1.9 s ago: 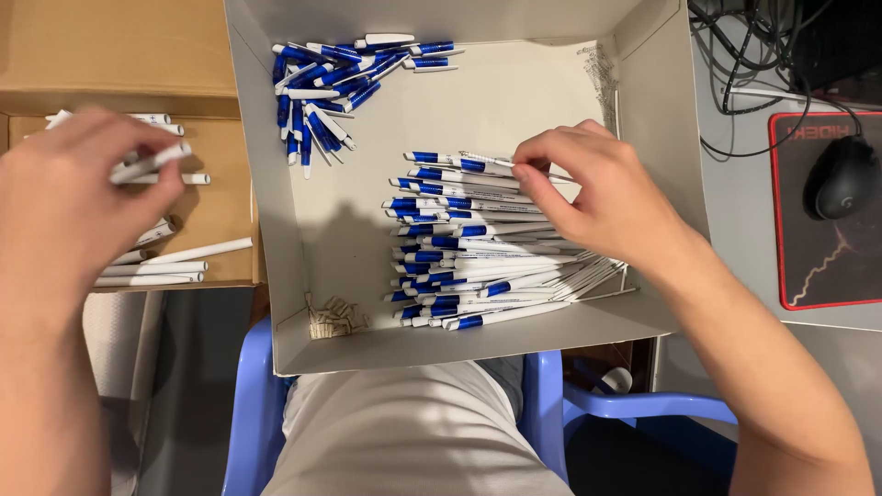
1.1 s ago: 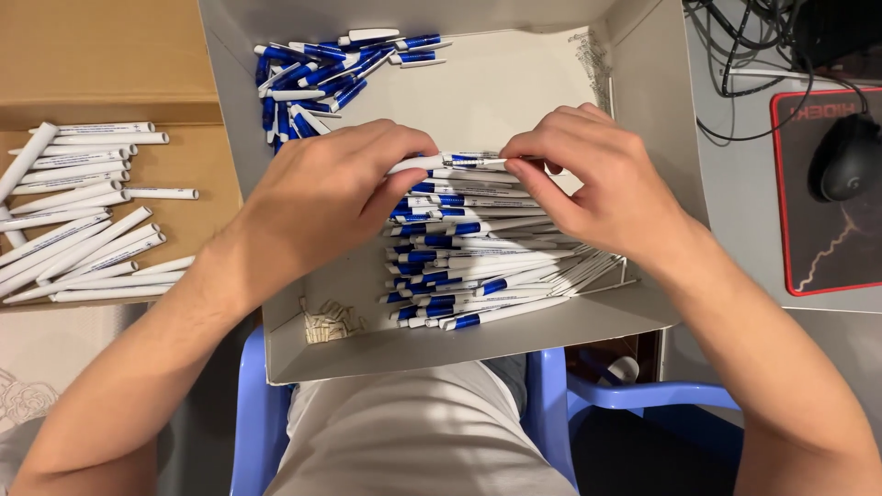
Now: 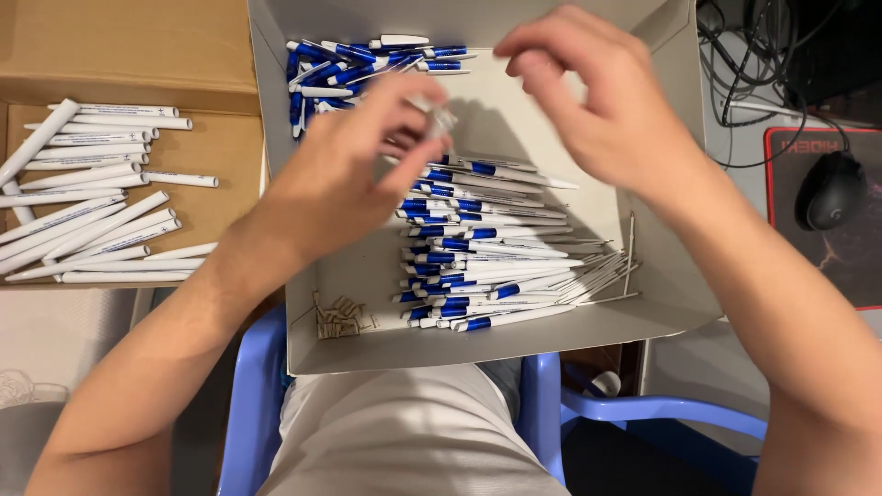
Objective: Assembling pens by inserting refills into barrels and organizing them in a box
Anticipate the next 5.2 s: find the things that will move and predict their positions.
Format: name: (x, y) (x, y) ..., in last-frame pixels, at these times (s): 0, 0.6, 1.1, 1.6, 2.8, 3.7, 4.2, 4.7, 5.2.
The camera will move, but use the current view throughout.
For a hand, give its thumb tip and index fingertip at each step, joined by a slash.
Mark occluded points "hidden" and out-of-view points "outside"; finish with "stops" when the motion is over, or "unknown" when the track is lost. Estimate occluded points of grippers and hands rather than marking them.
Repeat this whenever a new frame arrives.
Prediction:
white pen barrel: (433, 118) (350, 92) (346, 99) (343, 106) hidden (406, 182) (402, 189) (401, 186) (402, 163)
blue pen top with white clip: (444, 65) (445, 72) (409, 131) (390, 87) (421, 127) (453, 177) (452, 181) (451, 177) (487, 156)
left hand: (440, 153)/(446, 104) (353, 109)/(367, 84) (424, 143)/(415, 102) (381, 98)/(378, 100) (410, 139)/(412, 133) (448, 192)/(443, 180) (448, 196)/(445, 181) (448, 192)/(443, 179) (449, 184)/(419, 151)
right hand: (528, 54)/(501, 57) (471, 81)/(468, 68) (438, 127)/(420, 122) (401, 237)/(404, 244) (477, 158)/(488, 152) (463, 173)/(466, 172) (460, 180)/(462, 175) (460, 182)/(460, 147) (492, 132)/(496, 124)

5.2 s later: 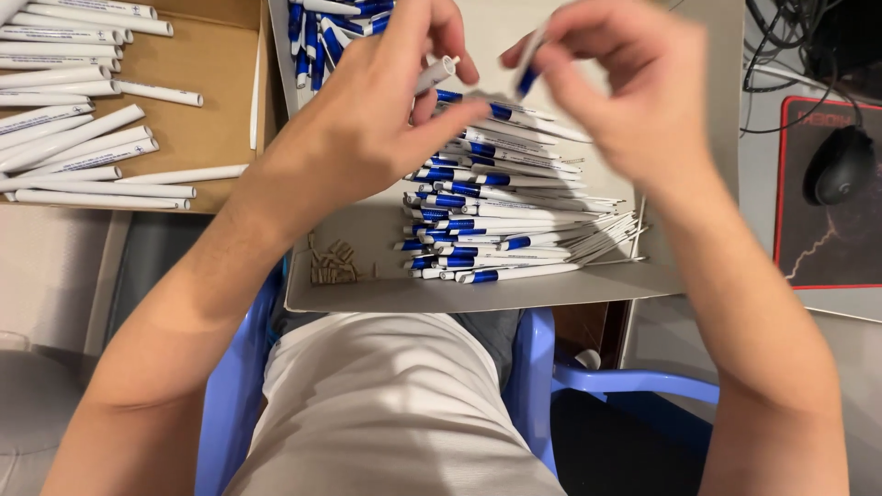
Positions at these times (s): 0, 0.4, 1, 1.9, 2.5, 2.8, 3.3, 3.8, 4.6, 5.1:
white pen barrel: (433, 74) (466, 78) (467, 109) (467, 118) (462, 113) (461, 113) (467, 123) stops
blue pen top with white clip: (528, 76) (570, 69) (543, 114) (536, 125) (533, 117) (527, 112) (525, 126) (520, 125) (531, 125) (529, 123)
left hand: (483, 105)/(454, 60) (453, 95)/(497, 55) (474, 115)/(486, 102) (485, 125)/(492, 113) (487, 121)/(490, 111) (493, 133)/(500, 98) (488, 136)/(490, 122) (492, 140)/(491, 117) (494, 133)/(495, 119) (493, 139)/(498, 123)
right hand: (533, 52)/(539, 42) (575, 76)/(568, 64) (527, 122)/(529, 105) (514, 131)/(515, 117) (520, 138)/(530, 92) (531, 119)/(531, 105) (544, 109)/(551, 168) (532, 124)/(535, 145) (526, 145)/(530, 98) (521, 152)/(529, 106)

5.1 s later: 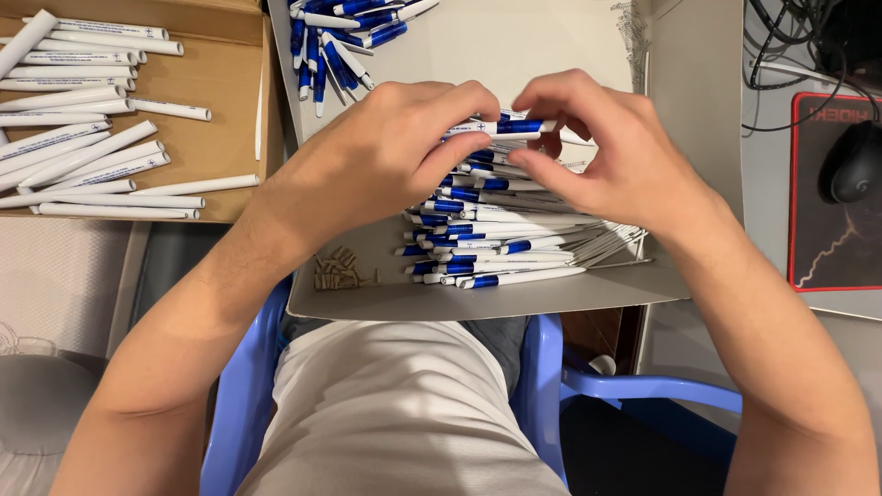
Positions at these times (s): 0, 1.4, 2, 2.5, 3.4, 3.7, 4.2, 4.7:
white pen barrel: (462, 128) (463, 138) (462, 143) (461, 143) (483, 118) (483, 120) (528, 128) (579, 128)
blue pen top with white clip: (521, 127) (520, 136) (524, 141) (525, 144) (554, 103) (552, 106) (604, 11) (567, 22)
left hand: (484, 143)/(489, 128) (481, 150)/(485, 125) (475, 163)/(469, 134) (475, 167)/(478, 122) (470, 134)/(472, 122) (471, 134)/(477, 116) (517, 168)/(485, 171) (409, 137)/(402, 127)
right hand: (515, 156)/(521, 110) (521, 148)/(530, 130) (514, 156)/(526, 136) (517, 152)/(524, 140) (548, 108)/(543, 88) (551, 99)/(558, 127) (553, 13)/(583, 36) (553, 39)/(586, 39)

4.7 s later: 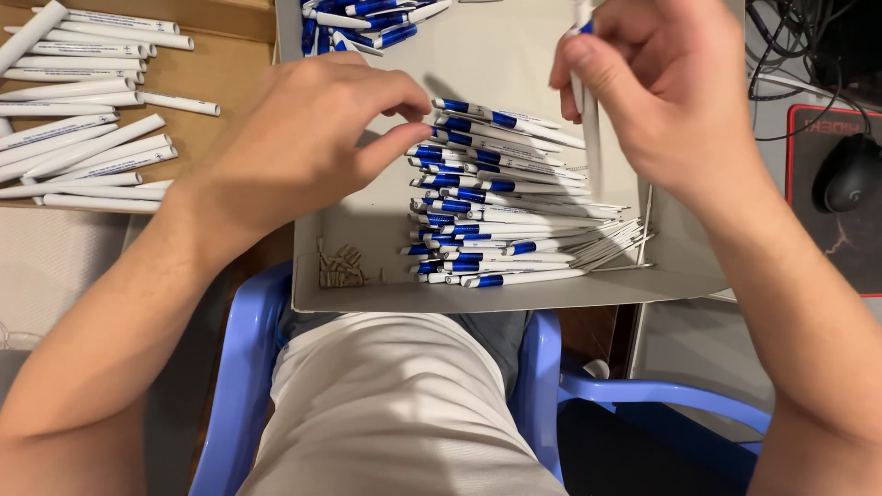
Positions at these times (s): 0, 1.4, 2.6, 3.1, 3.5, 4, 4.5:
white pen barrel: (591, 127) (546, 130) (552, 121) stops
blue pen top with white clip: (583, 22) (504, 123) (503, 114) stops
thin pen refill: hidden hidden (606, 202) (613, 191) (685, 117) (567, 117) (574, 102)
left hand: (422, 132)/(414, 122) (467, 107)/(470, 120) (472, 109)/(476, 120) (451, 108)/(458, 120) (478, 113)/(477, 120) (546, 157)/(550, 166) (516, 92)/(521, 100)
right hand: (568, 38)/(601, 39) (609, 160)/(600, 168) (628, 204)/(623, 204) (648, 189)/(651, 187) (724, 106)/(709, 100) (577, 85)/(582, 82) (584, 92)/(576, 48)

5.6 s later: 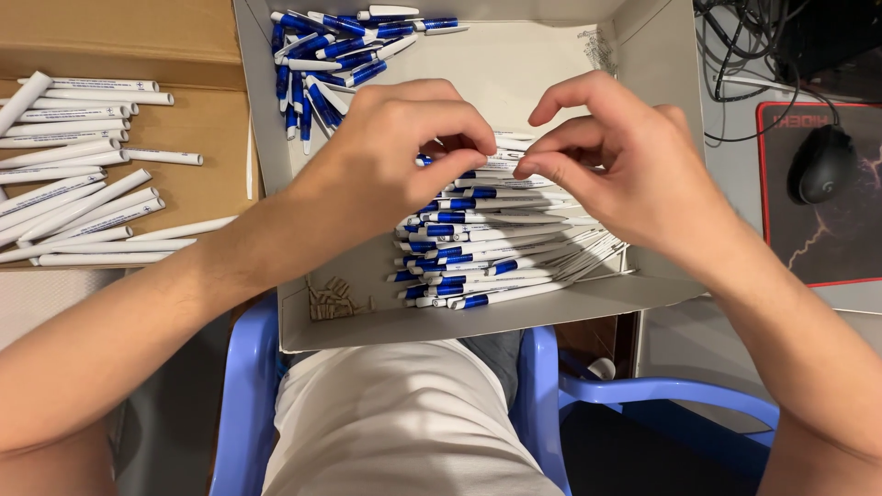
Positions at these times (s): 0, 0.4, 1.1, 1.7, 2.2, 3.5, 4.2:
thin pen refill: (531, 165) (545, 168) (543, 133) (567, 132) (558, 135) (495, 155) hidden
white pen barrel: (163, 157) (163, 157) (163, 157) (163, 157) (163, 157) (438, 172) (369, 48)
blue pen top with white clip: (383, 52) (383, 52) (383, 52) (383, 52) (383, 52) (383, 52) (404, 43)
left hand: (484, 154)/(488, 160) (490, 160)/(499, 173) (494, 168)/(500, 89) (254, 59)/(250, 66) (163, 152)/(162, 146) (453, 177)/(452, 157) (379, 65)/(391, 23)
right hand: (525, 155)/(543, 125) (524, 178)/(517, 134) (539, 134)/(533, 140) (552, 136)/(551, 139) (553, 143)/(547, 146) (505, 163)/(468, 128) (416, 93)/(397, 83)

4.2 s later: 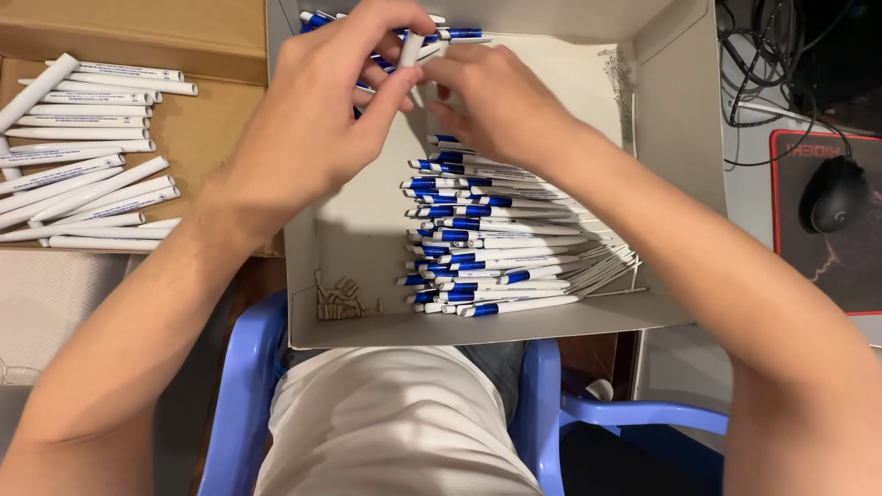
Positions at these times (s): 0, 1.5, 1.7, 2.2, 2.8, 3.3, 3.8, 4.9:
white pen barrel: (411, 52) (379, 74) (376, 76) (363, 75) (356, 71) (367, 71) (380, 76) (440, 144)
blue pen top with white clip: (433, 52) (430, 77) (427, 78) (420, 79) (414, 76) (423, 78) (437, 86) (483, 144)
left hand: (413, 71)/(429, 31) (422, 102)/(412, 90) (419, 102)/(412, 87) (414, 104)/(401, 90) (412, 102)/(396, 88) (416, 107)/(405, 90) (433, 111)/(416, 101) (473, 160)/(465, 152)
right hand: (438, 102)/(421, 92) (445, 140)/(455, 153) (393, 251)/(395, 251) (350, 260)/(355, 276) (360, 272)/(362, 268) (360, 269)/(345, 270) (463, 166)/(457, 164) (496, 145)/(504, 127)

